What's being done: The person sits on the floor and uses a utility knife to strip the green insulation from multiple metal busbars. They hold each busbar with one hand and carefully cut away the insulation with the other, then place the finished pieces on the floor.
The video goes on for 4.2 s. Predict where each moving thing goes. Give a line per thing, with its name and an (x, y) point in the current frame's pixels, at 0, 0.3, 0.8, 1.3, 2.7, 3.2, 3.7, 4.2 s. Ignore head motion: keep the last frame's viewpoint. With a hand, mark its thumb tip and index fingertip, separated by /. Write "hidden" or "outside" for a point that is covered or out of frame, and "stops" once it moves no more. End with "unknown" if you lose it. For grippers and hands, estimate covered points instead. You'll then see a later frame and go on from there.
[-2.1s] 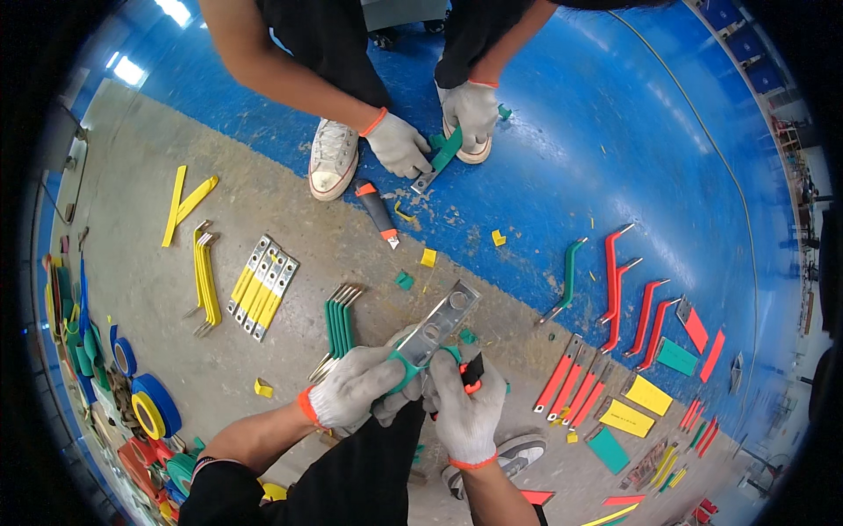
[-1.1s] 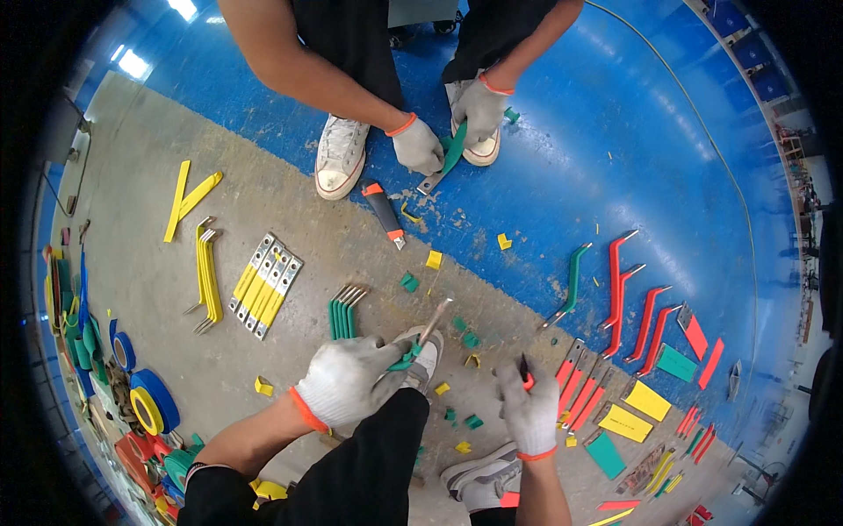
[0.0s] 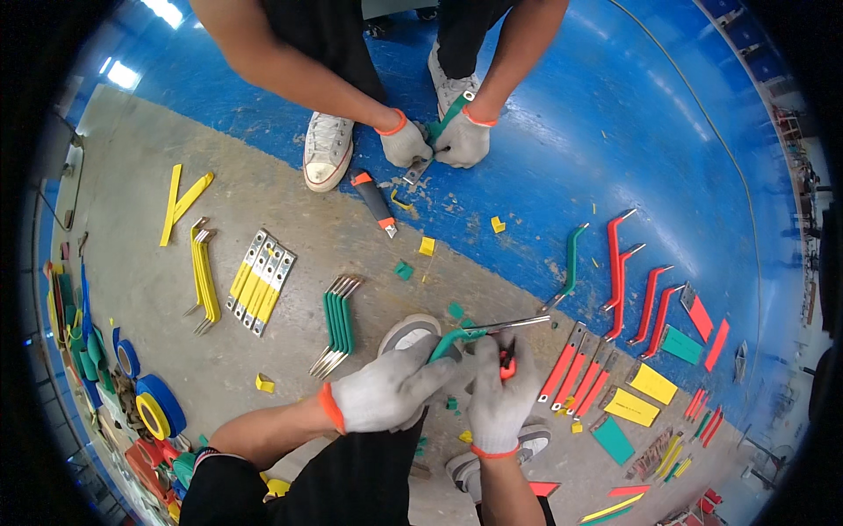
bent metal busbar with green insulation: (443, 347) (444, 352) (442, 354) (434, 354) (422, 373) (425, 377) (430, 377) (426, 371)
red and black utility knife: (507, 364) (480, 386) (490, 386) (487, 382) (477, 395) stops
left hand: (444, 372)/(449, 359) (440, 376)/(437, 329) (445, 378)/(430, 333) (432, 371)/(426, 331) (428, 394)/(420, 360) (425, 392)/(425, 367) (416, 386)/(424, 365) (413, 382)/(412, 363)
right hand: (483, 347)/(488, 345) (461, 361)/(480, 327) (466, 360)/(478, 345) (459, 363)/(473, 347) (445, 396)/(458, 376) (448, 401)/(461, 386) (447, 400)/(458, 388) (446, 394)/(467, 389)

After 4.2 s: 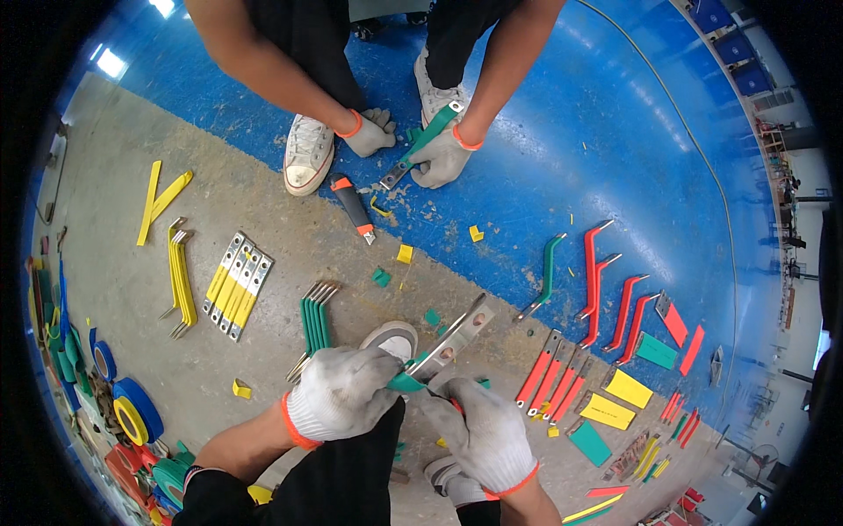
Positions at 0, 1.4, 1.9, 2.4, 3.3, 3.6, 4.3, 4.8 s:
bent metal busbar with green insulation: (406, 380) (382, 363) (389, 375) (384, 378) (372, 344) (381, 348) (387, 355) (386, 353)
red and black utility knife: (457, 406) (457, 390) (453, 385) (447, 385) (437, 375) (420, 367) stops
left hand: (393, 391)/(392, 373) (398, 394)/(399, 361) (395, 402)/(394, 375) (389, 398)/(392, 357) (375, 351)/(396, 357) (383, 359)/(398, 363) (392, 371)/(400, 359) (388, 373)/(395, 364)
right hand: (426, 403)/(447, 397) (423, 372)/(426, 371) (423, 373)/(416, 380) (411, 374)/(408, 380) (413, 369)/(429, 366) (397, 366)/(416, 357) (395, 363)/(420, 366) (393, 364)/(419, 366)

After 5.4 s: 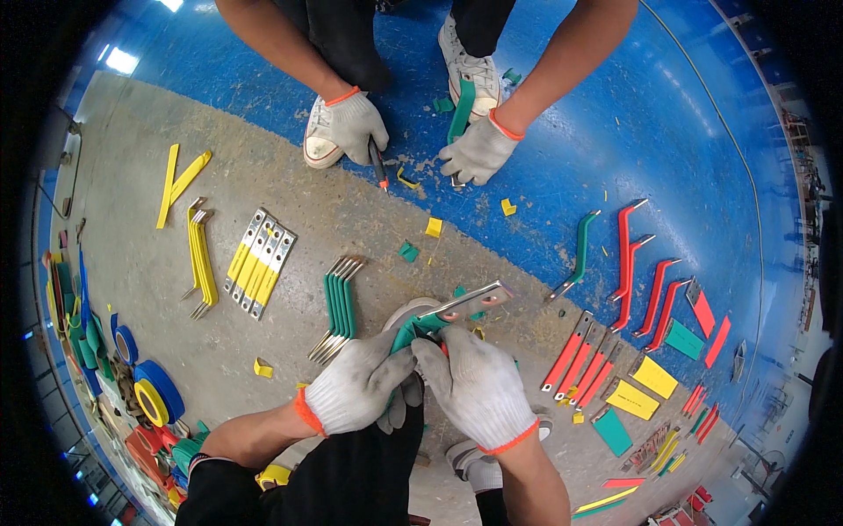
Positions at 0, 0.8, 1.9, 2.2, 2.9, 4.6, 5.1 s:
bent metal busbar with green insulation: (407, 335) (409, 341) (427, 334) (419, 333) (322, 311) (278, 352) (289, 304)
red and black utility knife: (443, 347) (452, 352) (458, 353) (444, 348) (547, 379) (609, 485) (599, 497)
left hand: (408, 355)/(419, 352) (411, 363)/(412, 366) (419, 356)/(425, 344) (415, 356)/(427, 355) (308, 298)/(314, 352) (265, 338)/(279, 338) (283, 283)/(300, 288)
right hand: (418, 351)/(443, 352) (427, 358)/(452, 355) (458, 349)/(451, 308) (457, 343)/(457, 322) (528, 366)/(537, 346) (600, 477)/(590, 475) (603, 486)/(592, 482)

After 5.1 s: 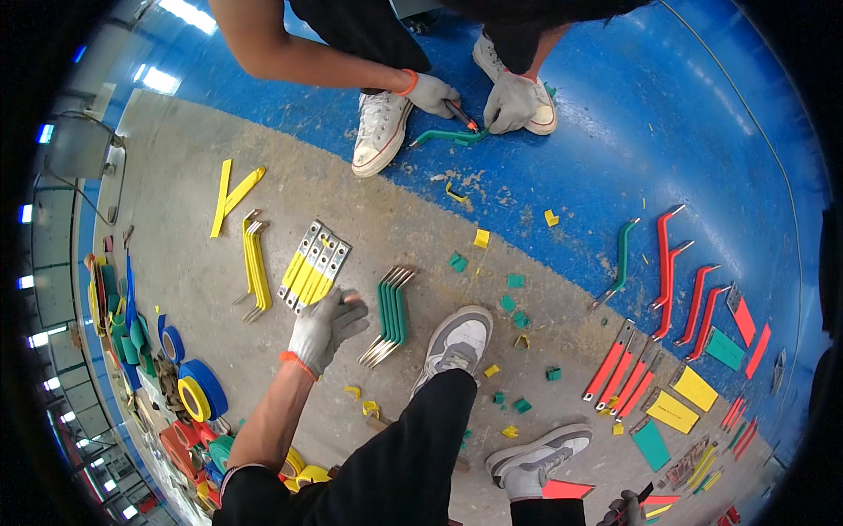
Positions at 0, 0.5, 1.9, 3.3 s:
bent metal busbar with green insulation: (340, 310) (368, 275) (382, 310) (379, 309)
red and black utility knife: (631, 508) (628, 505) (615, 509) outside
left hand: (335, 289)/(351, 295) (359, 285)/(351, 283) (376, 310)/(374, 308) (356, 354)/(354, 346)
right hand: (635, 497)/(625, 492) (635, 489)/(624, 484) (626, 483)/(618, 479) outside

